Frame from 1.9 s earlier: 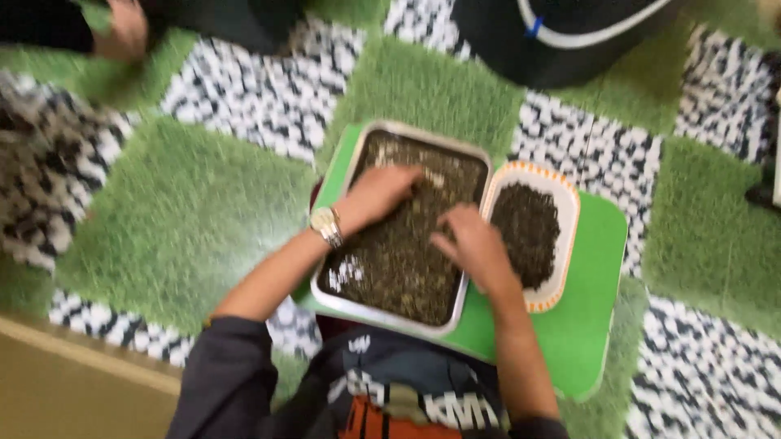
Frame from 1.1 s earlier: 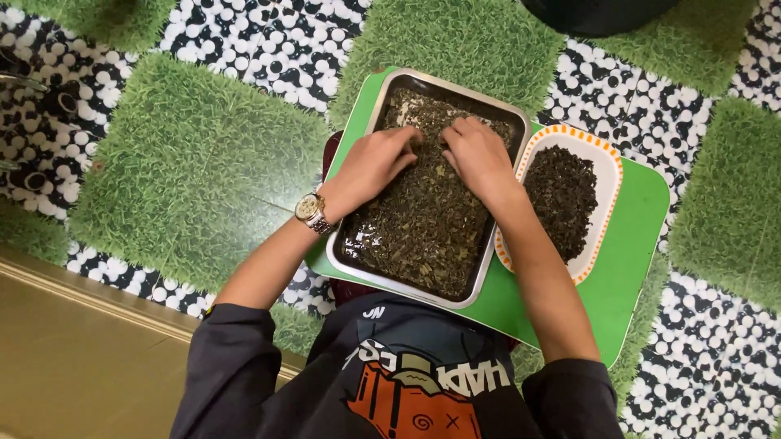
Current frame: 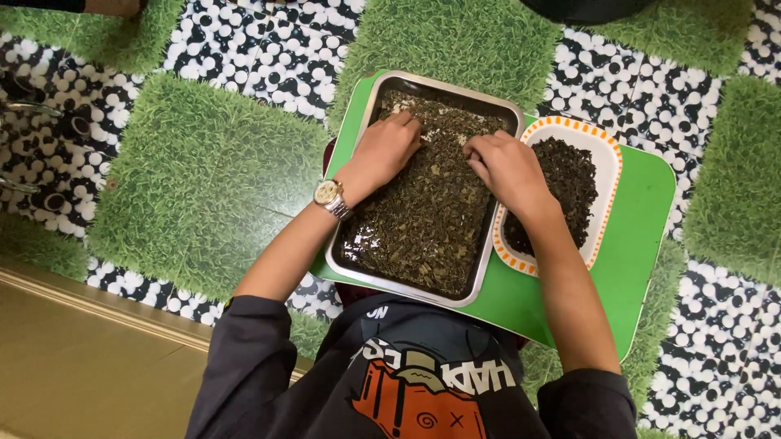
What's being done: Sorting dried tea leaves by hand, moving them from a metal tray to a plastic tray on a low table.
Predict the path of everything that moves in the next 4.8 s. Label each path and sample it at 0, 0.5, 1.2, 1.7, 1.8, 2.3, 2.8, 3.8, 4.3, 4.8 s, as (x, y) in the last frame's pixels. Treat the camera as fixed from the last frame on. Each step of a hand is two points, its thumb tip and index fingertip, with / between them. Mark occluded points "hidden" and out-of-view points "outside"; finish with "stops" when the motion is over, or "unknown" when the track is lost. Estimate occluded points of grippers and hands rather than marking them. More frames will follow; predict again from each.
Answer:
left hand: (417, 144)/(412, 133) (428, 183)/(432, 168) (431, 202)/(432, 188) (417, 240)/(413, 196) (419, 235)/(419, 193) (426, 220)/(429, 174) (426, 208)/(430, 179) (408, 216)/(411, 201) (419, 220)/(417, 213) (412, 218)/(411, 214)
right hand: (475, 164)/(473, 154) (467, 170)/(472, 160) (467, 177)/(468, 171) (450, 213)/(453, 189) (452, 213)/(451, 192) (446, 216)/(444, 200) (448, 214)/(446, 205) (456, 214)/(459, 207) (444, 223)/(447, 216) (449, 223)/(449, 216)

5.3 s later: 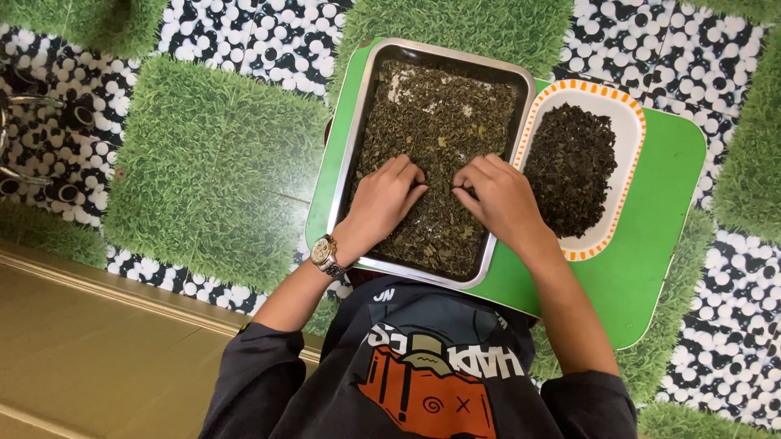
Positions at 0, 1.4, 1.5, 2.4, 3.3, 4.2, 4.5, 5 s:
pinch of dried tea leaves: hidden (418, 215) (433, 226) (586, 178) hidden hidden hidden hidden
left hand: (421, 185)/(415, 181) (411, 219)/(411, 217) (423, 227)/(425, 226) (420, 189)/(418, 171) (415, 181)/(409, 183) (416, 175)/(425, 160) (415, 166)/(412, 161) (438, 136)/(444, 116)
right hand: (462, 190)/(463, 186) (456, 213)/(456, 203) (443, 225)/(445, 218) (586, 188)/(598, 172) (435, 167)/(428, 126) (447, 178)/(445, 159) (471, 185)/(474, 164) (550, 170)/(553, 160)

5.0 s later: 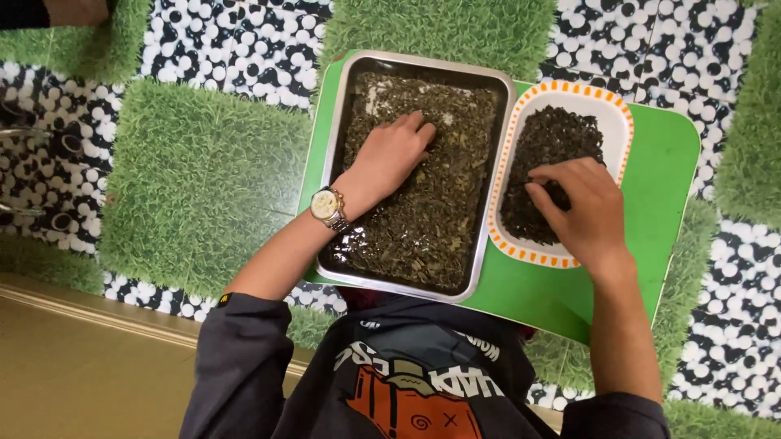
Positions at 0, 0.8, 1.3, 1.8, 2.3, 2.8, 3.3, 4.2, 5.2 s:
pinch of dried tea leaves: hidden (423, 143) (471, 197) (483, 222) (512, 196) hidden hidden hidden hidden
left hand: (420, 154)/(424, 134) (416, 153)/(421, 143) (460, 204)/(471, 192) (470, 219)/(486, 217) (434, 217)/(433, 212) (417, 152)/(414, 100) (420, 141)/(435, 124) (383, 177)/(401, 157) (425, 144)/(441, 134)
right hand: (530, 184)/(532, 174) (537, 188)/(538, 187) (496, 217)/(499, 210) (483, 223)/(486, 220) (517, 195)/(517, 195) (542, 184)/(547, 179) (553, 176)/(553, 172) (534, 176)/(536, 170) (542, 179)/(543, 179)

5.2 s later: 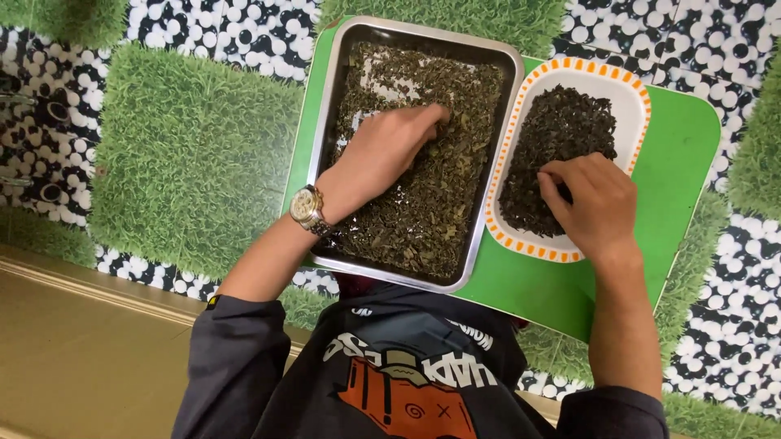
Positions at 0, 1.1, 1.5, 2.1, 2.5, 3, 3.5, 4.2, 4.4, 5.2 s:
pinch of dried tea leaves: hidden hidden hidden hidden hidden hidden hidden (438, 191) (461, 227) (535, 178)
left hand: (424, 127)/(442, 117) (449, 130)/(433, 127) (439, 193)/(438, 156) (440, 131)/(459, 117) (429, 142)/(421, 139) (424, 170)/(421, 164) (426, 166)/(436, 157) (433, 194)/(435, 193) (446, 224)/(449, 223) (393, 245)/(355, 190)
right hand: (548, 167)/(549, 167) (553, 173)/(556, 174) (553, 172)/(554, 176) (553, 173)/(555, 176) (552, 174)/(553, 178) (552, 175)/(554, 178) (552, 176)/(553, 179) (523, 197)/(524, 195) (476, 223)/(477, 214) (544, 175)/(540, 172)

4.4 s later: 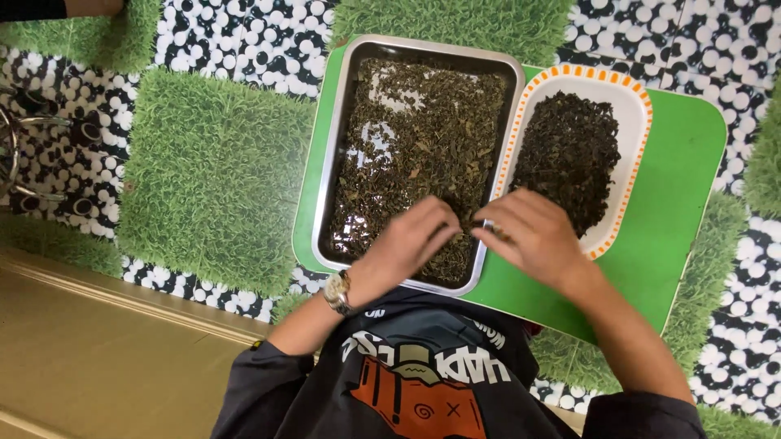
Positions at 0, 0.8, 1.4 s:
pinch of dried tea leaves: (465, 227) (538, 177) hidden
left hand: (450, 225)/(453, 223) (399, 246)/(362, 193) (414, 206)/(416, 142)
right hand: (480, 223)/(481, 214) (547, 174)/(543, 170) (532, 186)/(536, 178)

